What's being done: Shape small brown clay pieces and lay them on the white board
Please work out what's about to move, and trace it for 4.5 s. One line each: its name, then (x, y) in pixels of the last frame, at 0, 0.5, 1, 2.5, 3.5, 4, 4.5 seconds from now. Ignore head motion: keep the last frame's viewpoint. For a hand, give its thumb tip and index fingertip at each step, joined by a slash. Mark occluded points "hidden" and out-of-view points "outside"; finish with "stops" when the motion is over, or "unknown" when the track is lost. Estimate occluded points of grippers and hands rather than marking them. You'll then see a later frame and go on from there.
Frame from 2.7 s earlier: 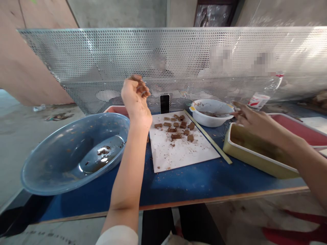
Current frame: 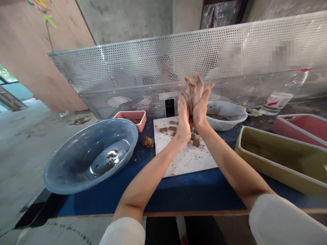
brown clay ball: (191, 116) (178, 113) (181, 116) (167, 108) (266, 132) hidden hidden
right hand: (211, 83)/(193, 71) (191, 96)/(175, 77) (198, 95)/(183, 75) (166, 119)/(163, 104) (256, 137)/(261, 137) unknown

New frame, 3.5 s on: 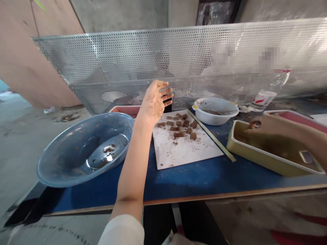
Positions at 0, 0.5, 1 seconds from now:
left hand: (164, 77)/(165, 80) (165, 79)/(168, 81) (168, 85)/(173, 85)

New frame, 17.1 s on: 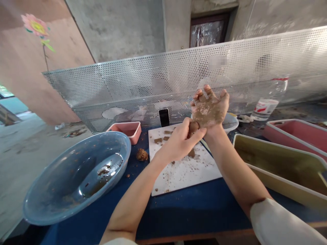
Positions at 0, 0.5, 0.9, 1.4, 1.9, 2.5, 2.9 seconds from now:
brown clay ball: (194, 127) (191, 123) (189, 123) (191, 126) (185, 122) (179, 121) (182, 122)
left hand: (203, 128)/(196, 133) (199, 126)/(193, 123) (199, 125)/(190, 125) (202, 129)/(190, 129) (194, 119)/(190, 112) (189, 114)/(187, 109) (199, 121)/(192, 106)
right hand: (228, 83)/(208, 88) (202, 90)/(193, 93) (195, 94)/(195, 91) (189, 101)/(191, 94) (186, 100)/(189, 92) (182, 104)/(187, 97) (187, 100)/(191, 100)

